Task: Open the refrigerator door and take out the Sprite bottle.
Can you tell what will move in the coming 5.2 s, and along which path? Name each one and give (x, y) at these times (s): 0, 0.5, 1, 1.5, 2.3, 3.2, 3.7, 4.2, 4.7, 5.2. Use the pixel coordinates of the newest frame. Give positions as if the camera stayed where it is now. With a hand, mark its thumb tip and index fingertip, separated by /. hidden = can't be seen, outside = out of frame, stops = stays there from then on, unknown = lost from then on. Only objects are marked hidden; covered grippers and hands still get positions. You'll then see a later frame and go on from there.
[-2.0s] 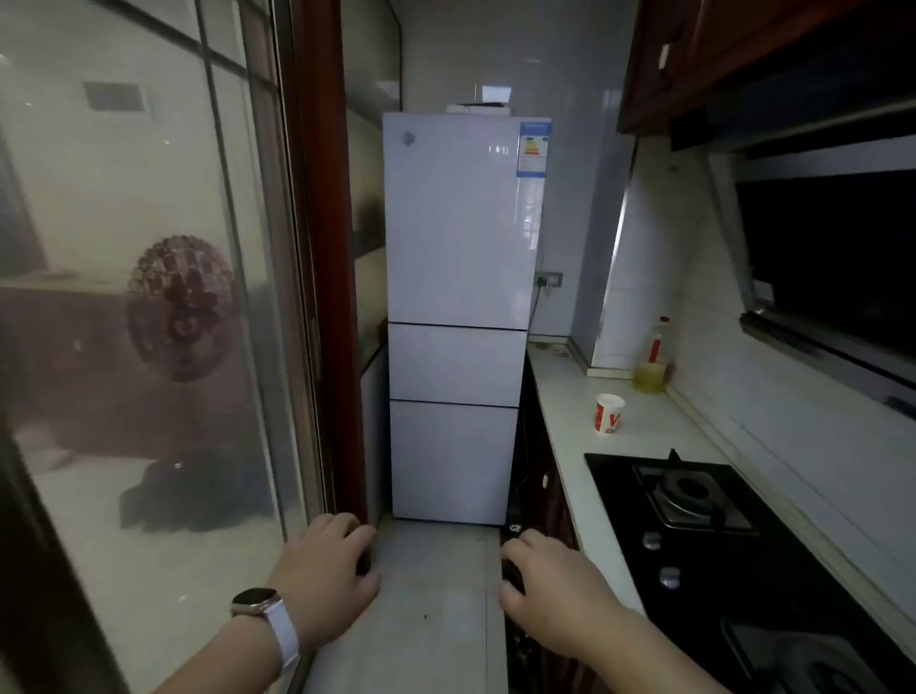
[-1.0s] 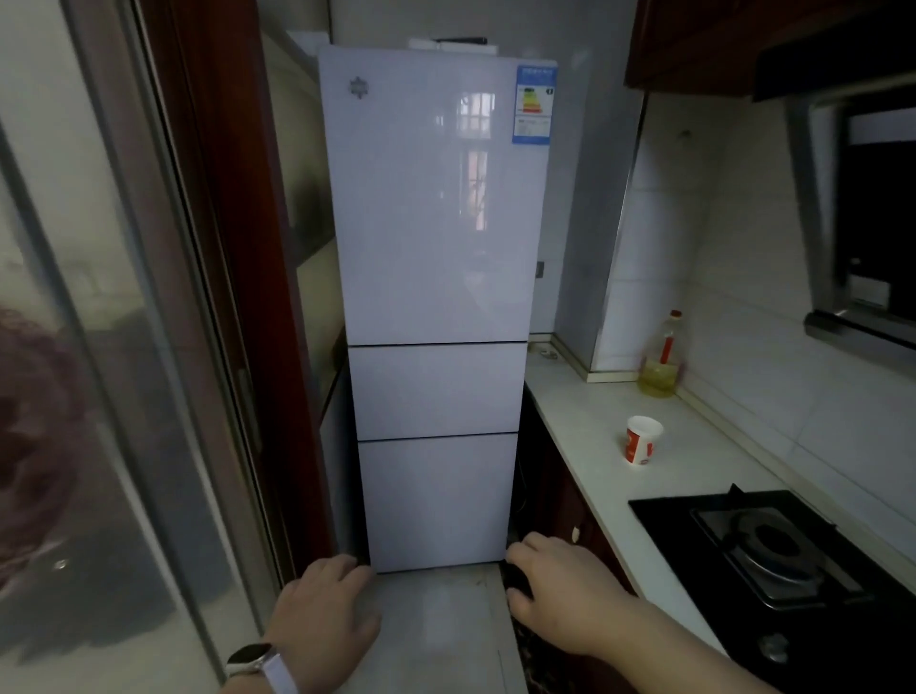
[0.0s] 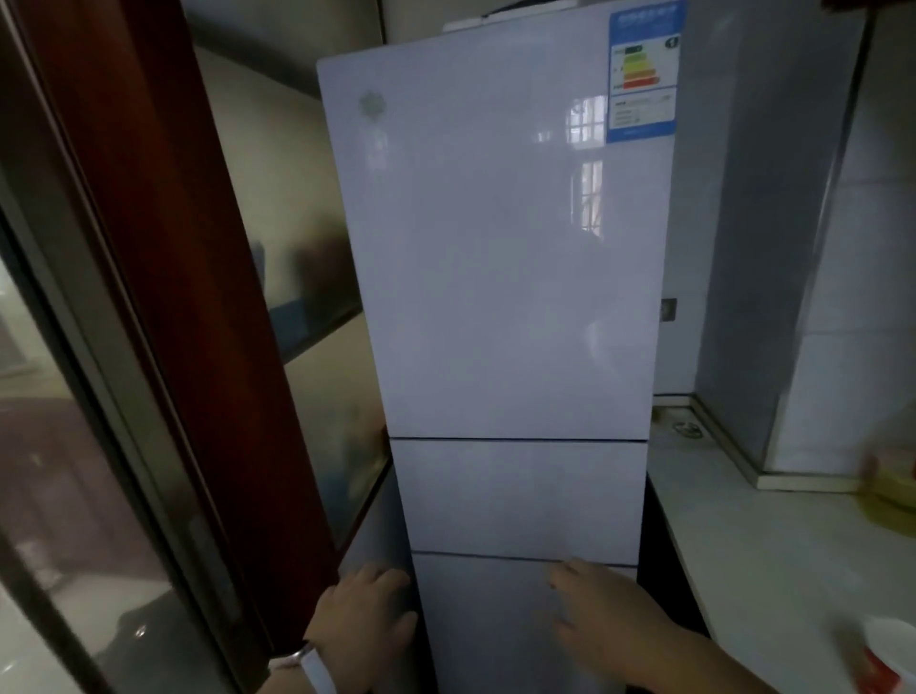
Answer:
white upper refrigerator door: (508, 243) (508, 243) (508, 243) (505, 221) (499, 234) (487, 247) (535, 279) (695, 293) (780, 263) (776, 239)
left hand: (417, 611)/(416, 571) (408, 452)/(400, 429) (389, 347)/(365, 340) (397, 318)/(376, 309) (391, 330)/(368, 325) (395, 382)/(364, 382) (428, 433)/(413, 403) (693, 494)/(623, 417) (899, 520)/(794, 418) outside
right hand: (543, 611)/(542, 579) (478, 460)/(482, 445) (441, 377)/(436, 351) (437, 361)/(424, 321) (442, 371)/(419, 324) (420, 432)/(423, 367) (456, 536)/(527, 445) (697, 590)/(738, 515) outside outside

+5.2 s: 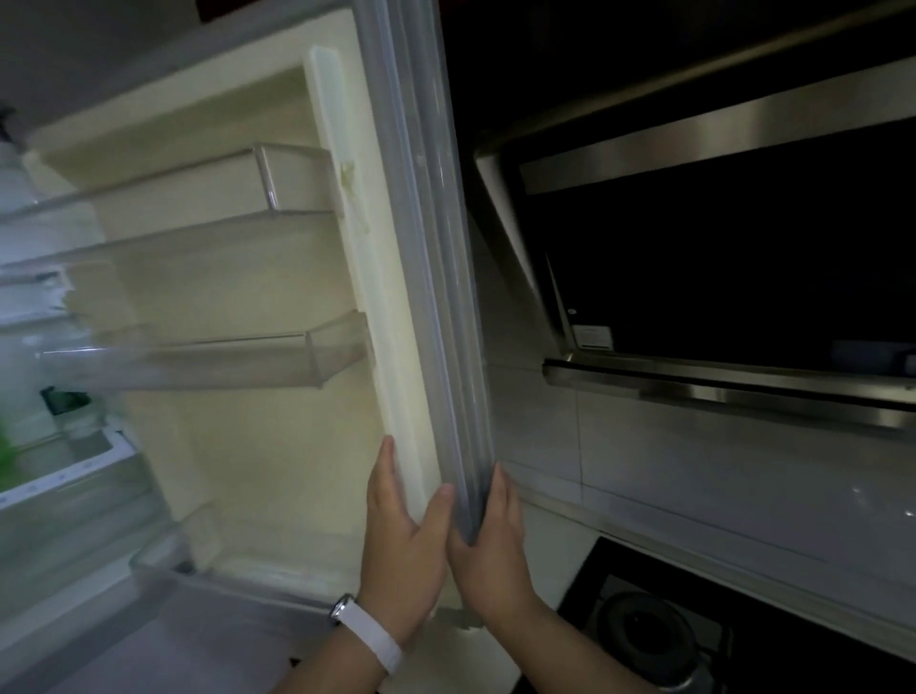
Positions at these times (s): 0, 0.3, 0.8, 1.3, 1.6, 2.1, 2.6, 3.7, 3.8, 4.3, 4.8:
white upper refrigerator door: (250, 336) (258, 331) (260, 332) (347, 337) stops
left hand: (441, 487)/(386, 435) (454, 473)/(405, 416) (447, 480)/(406, 417) (271, 571)/(268, 522) outside/(61, 689) outside outside outside outside outside outside
right hand: (440, 511)/(503, 460) (445, 484)/(504, 440) (447, 487)/(502, 440) (357, 544)/(350, 519) (215, 646)/(208, 611) outside/(7, 675) outside outside outside outside outside

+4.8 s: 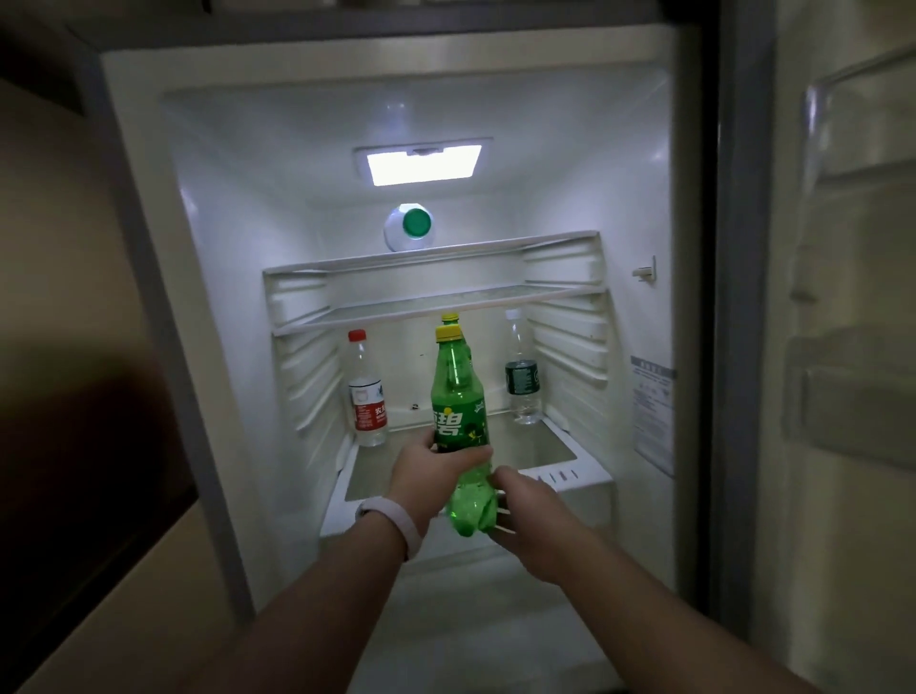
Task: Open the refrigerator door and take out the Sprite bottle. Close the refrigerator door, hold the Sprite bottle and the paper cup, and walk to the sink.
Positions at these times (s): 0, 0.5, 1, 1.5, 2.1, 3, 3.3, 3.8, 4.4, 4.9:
white upper refrigerator door: (837, 372) (837, 372) (837, 372) (837, 372) (837, 372) outside hidden hidden hidden hidden
green Sprite bottle: (461, 429) (512, 530) outside hidden hidden hidden hidden hidden hidden hidden
yellow bottle cap: (449, 332) (499, 383) outside hidden hidden hidden hidden hidden hidden hidden
left hand: (489, 457)/(476, 438) (551, 580)/(537, 546) outside unknown
right hand: (490, 476)/(478, 479) (547, 612)/(523, 610) outside unknown

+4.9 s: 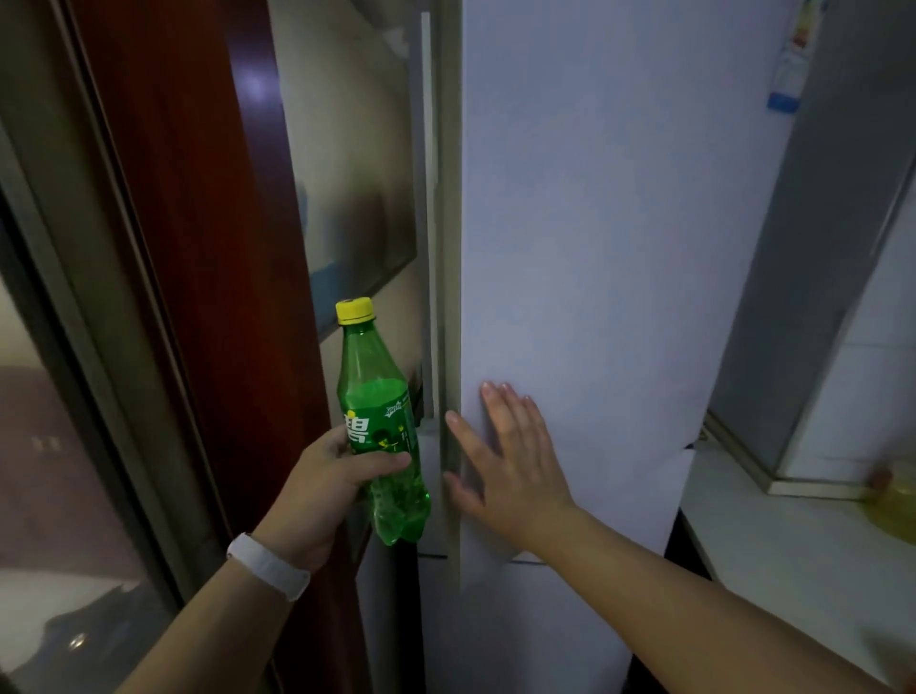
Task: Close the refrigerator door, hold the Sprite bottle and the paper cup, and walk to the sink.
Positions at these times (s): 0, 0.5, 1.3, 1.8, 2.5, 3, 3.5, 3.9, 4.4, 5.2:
white upper refrigerator door: (601, 222) (564, 225) (531, 256) (538, 254) (558, 250) stops
green Sprite bottle: (381, 425) (371, 402) (401, 364) (406, 366) (472, 409) (607, 435) (814, 501) outside outside (884, 574)
yellow bottle cap: (355, 309) (353, 307) (378, 300) (385, 299) (469, 330) (614, 357) (833, 424) outside outside outside
left hand: (407, 467)/(403, 434) (396, 434)/(392, 406) (428, 382)/(416, 372) (426, 386)/(421, 372) (492, 441)/(486, 420) (622, 472)/(624, 454) (840, 543)/(825, 518) outside outside (899, 599)/(888, 595)
right hand: (449, 462)/(454, 406) (420, 418)/(418, 362) (438, 377)/(426, 338) (437, 382)/(430, 351) (497, 464)/(486, 471) (619, 498)/(599, 501) (825, 567)/(801, 562) outside/(901, 625) outside/(915, 665) outside

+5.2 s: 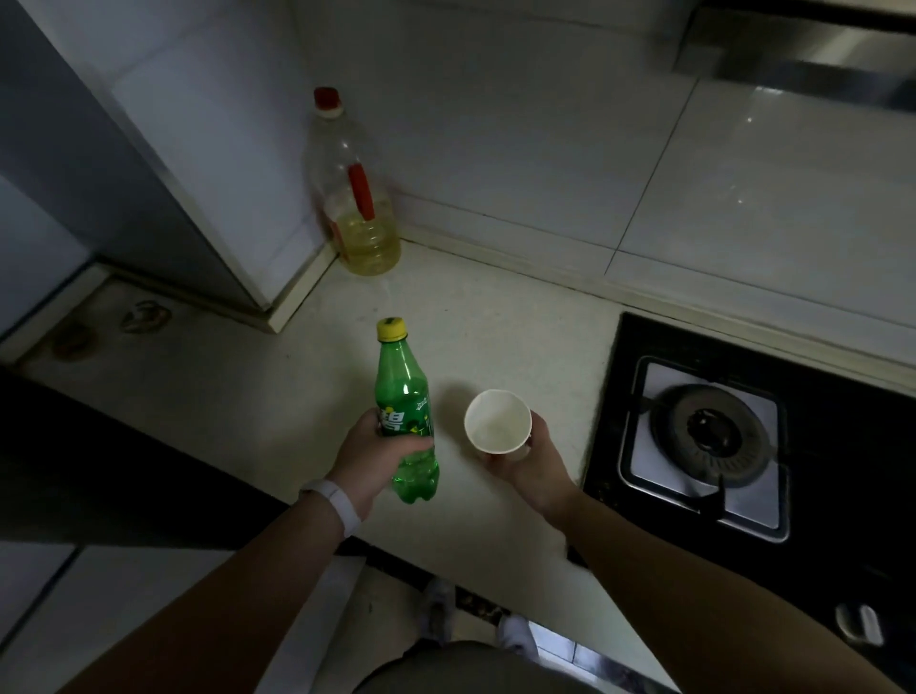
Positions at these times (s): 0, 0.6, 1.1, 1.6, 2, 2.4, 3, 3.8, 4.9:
green Sprite bottle: (405, 414) (426, 388) (537, 406) (902, 618) outside outside outside outside outside
red and white paper cup: (498, 428) (503, 421) (621, 477) outside outside outside outside hidden hidden
yellow bottle cap: (391, 329) (426, 303) (560, 315) outside outside outside outside hidden outside
left hand: (432, 443)/(420, 421) (444, 419)/(437, 395) (549, 447)/(546, 417) (908, 682)/outside outside outside outside outside outside
right hand: (484, 458)/(513, 412) (479, 445)/(519, 410) (590, 492)/(641, 464) outside outside outside outside unknown

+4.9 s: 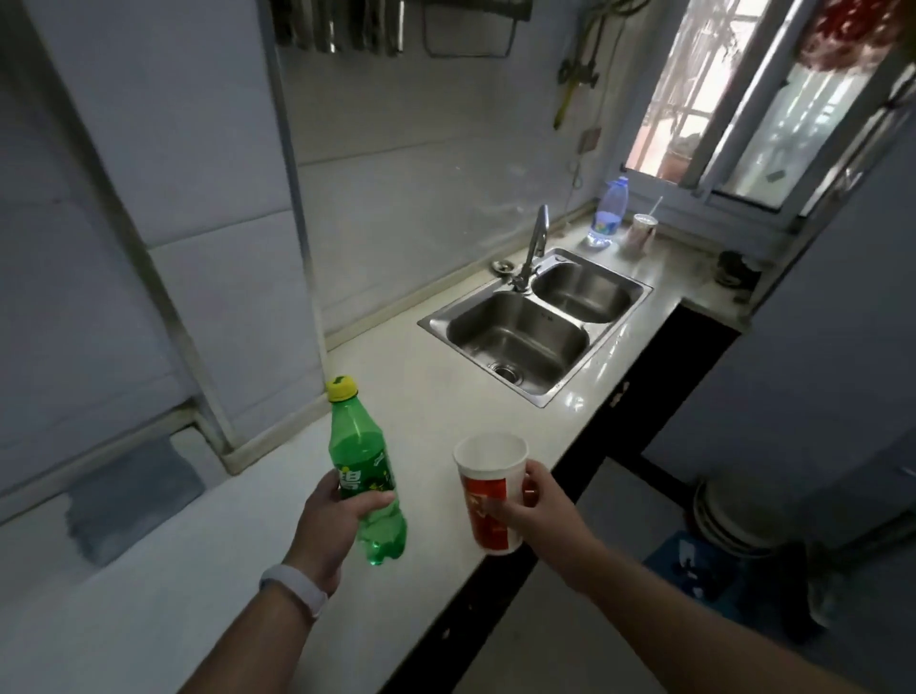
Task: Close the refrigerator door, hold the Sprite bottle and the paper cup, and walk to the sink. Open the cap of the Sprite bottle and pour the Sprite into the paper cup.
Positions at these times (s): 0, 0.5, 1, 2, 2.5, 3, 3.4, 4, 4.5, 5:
green Sprite bottle: (364, 472) (263, 477) (235, 491) (279, 471) (302, 422) (312, 414) (304, 426) (302, 432) (307, 436) (311, 436)
red and white paper cup: (492, 491) (395, 440) (364, 418) (374, 434) stops
yellow bottle cap: (341, 388) (224, 397) (168, 427) (219, 416) (267, 357) (321, 325) (318, 337) (315, 339) (314, 339) (319, 345)
left hand: (391, 503)/(383, 474) (294, 500)/(277, 478) (280, 500)/(244, 489) (321, 472)/(286, 472) (343, 436)/(303, 424) (343, 440)/(310, 403) (332, 447)/(303, 423) (333, 455)/(300, 424) (338, 459)/(307, 430) (340, 460)/(312, 426)
right hand: (484, 508)/(501, 470) (393, 458)/(402, 430) (363, 445)/(362, 413) (390, 468)/(373, 426) (370, 375)/(350, 363) (294, 331)/(308, 334) (294, 346)/(316, 346) (291, 353)/(308, 345) (296, 353)/(309, 344) (306, 356)/(317, 345)

